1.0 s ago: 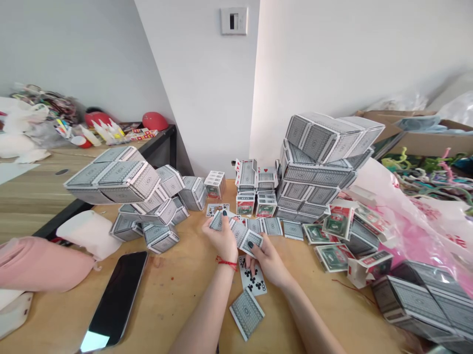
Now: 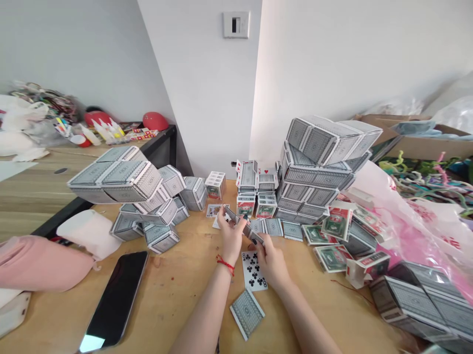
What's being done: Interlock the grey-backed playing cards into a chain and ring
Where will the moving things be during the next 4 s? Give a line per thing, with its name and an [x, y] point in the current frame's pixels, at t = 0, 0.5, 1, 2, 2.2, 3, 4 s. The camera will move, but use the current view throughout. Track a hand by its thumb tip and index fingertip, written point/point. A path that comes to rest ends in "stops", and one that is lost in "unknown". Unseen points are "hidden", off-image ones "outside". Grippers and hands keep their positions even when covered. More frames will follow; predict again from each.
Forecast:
chain of interlocked grey-backed cards: [241, 224] [240, 228] [239, 229] [262, 229] [254, 226] [263, 232] [257, 240]
right hand: [257, 245]/[253, 240] [255, 244]/[254, 241] [253, 245]/[249, 246] [257, 240]/[255, 252] [260, 238]/[254, 243] [267, 234]/[271, 229] [258, 239]/[257, 237]

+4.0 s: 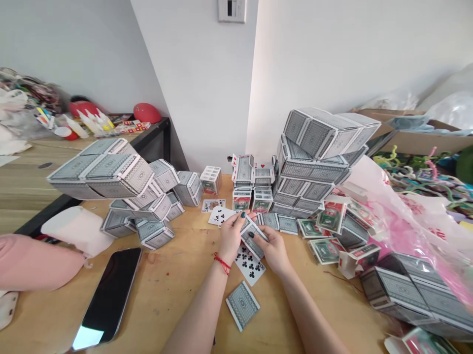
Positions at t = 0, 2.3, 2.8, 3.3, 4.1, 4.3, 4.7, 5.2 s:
chain of interlocked grey-backed cards: [253, 235] [252, 234] [233, 219] [234, 218] [232, 217] [231, 220] stops
ten of clubs card: [250, 265] [250, 265] [244, 260] [242, 258] [259, 238] [256, 241] [255, 240] [251, 247]
left hand: [246, 216]/[249, 211] [242, 215]/[243, 222] [216, 208]/[220, 212] [216, 208]/[220, 212] [215, 208]/[219, 210] [214, 208]/[216, 212] [212, 209]/[214, 211] [213, 209]/[212, 210]
right hand: [253, 234]/[252, 232] [262, 230]/[255, 234] [239, 281]/[239, 239] [244, 271]/[251, 249] [259, 236]/[256, 234] [256, 239]/[254, 238] [256, 240]/[255, 238] [251, 245]/[249, 244]

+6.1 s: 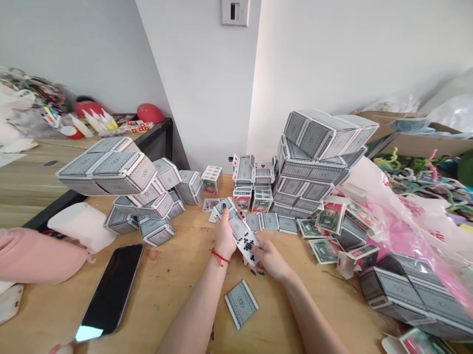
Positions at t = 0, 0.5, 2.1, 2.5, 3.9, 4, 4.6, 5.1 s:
chain of interlocked grey-backed cards: [235, 223] hidden [234, 230] [236, 230] [238, 220] [239, 219] [252, 226] [256, 227]
right hand: [248, 248]/[248, 250] [248, 248]/[248, 246] [244, 249]/[244, 250] [245, 247]/[248, 250] [259, 241]/[258, 220] [261, 237]/[261, 220] [271, 226]/[270, 219] [278, 223]/[276, 219]

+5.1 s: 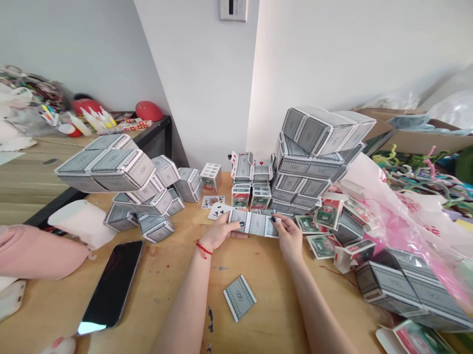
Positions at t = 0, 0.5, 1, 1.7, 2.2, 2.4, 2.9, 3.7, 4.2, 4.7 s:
left hand: [243, 225]/[246, 214] [251, 226]/[253, 219] [252, 227]/[254, 221] [252, 225]/[254, 222] [250, 225]/[251, 223] [245, 224]/[246, 220] [243, 224]/[244, 219] [254, 226]/[254, 222] [252, 225]/[252, 217] [254, 223]/[247, 217]
right hand: [276, 219]/[274, 216] [271, 221]/[270, 223] [269, 222]/[269, 226] [269, 221]/[271, 226] [269, 221]/[271, 225] [272, 221]/[274, 224] [274, 220]/[274, 225] [270, 221]/[269, 225] [272, 220]/[273, 226] [269, 222]/[269, 222]

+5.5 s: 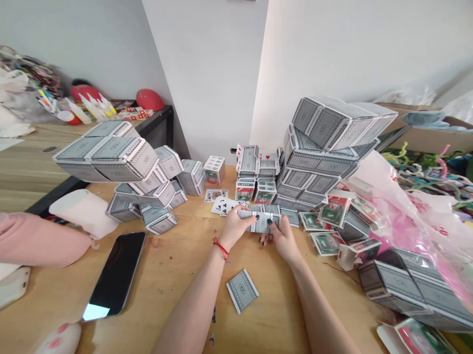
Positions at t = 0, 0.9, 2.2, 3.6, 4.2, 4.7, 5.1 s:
chain of interlocked grey-backed cards: [259, 222] [258, 220] [248, 238] [248, 235] [256, 233] [260, 235] [261, 239]
left hand: [257, 219]/[251, 214] [253, 214]/[249, 202] [262, 222]/[272, 232] [254, 213]/[261, 217] [262, 218]/[265, 219] [258, 217]/[261, 221] [256, 219]/[260, 219]
right hand: [269, 221]/[275, 224] [271, 221]/[273, 209] [265, 221]/[262, 219] [261, 224]/[255, 215] [274, 218]/[269, 214] [273, 214]/[262, 217] [270, 218]/[260, 218]

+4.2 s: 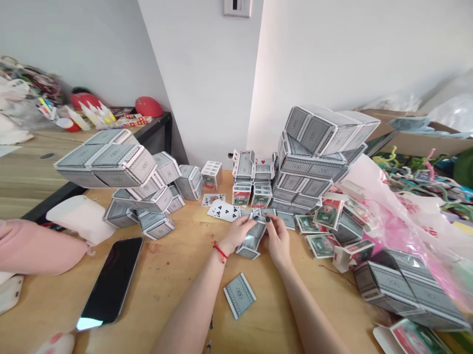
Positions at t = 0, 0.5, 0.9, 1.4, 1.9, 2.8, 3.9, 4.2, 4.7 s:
chain of interlocked grey-backed cards: [253, 237] [257, 238] [258, 243] [256, 247] [253, 245] [246, 225] [222, 203] [228, 204] [222, 200]
left hand: [259, 222]/[262, 223] [255, 221]/[257, 225] [253, 223]/[257, 223] [255, 224]/[256, 225] [259, 222]/[255, 225] [234, 205]/[242, 210] [237, 204]/[231, 199] [224, 202]/[239, 198] [219, 201]/[230, 194]
right hand: [270, 221]/[265, 218] [269, 218]/[258, 221] [266, 221]/[257, 222] [264, 224]/[266, 237] [266, 222]/[267, 237] [253, 238]/[249, 234] [254, 231]/[252, 216] [252, 231]/[253, 216] [258, 226]/[266, 211]

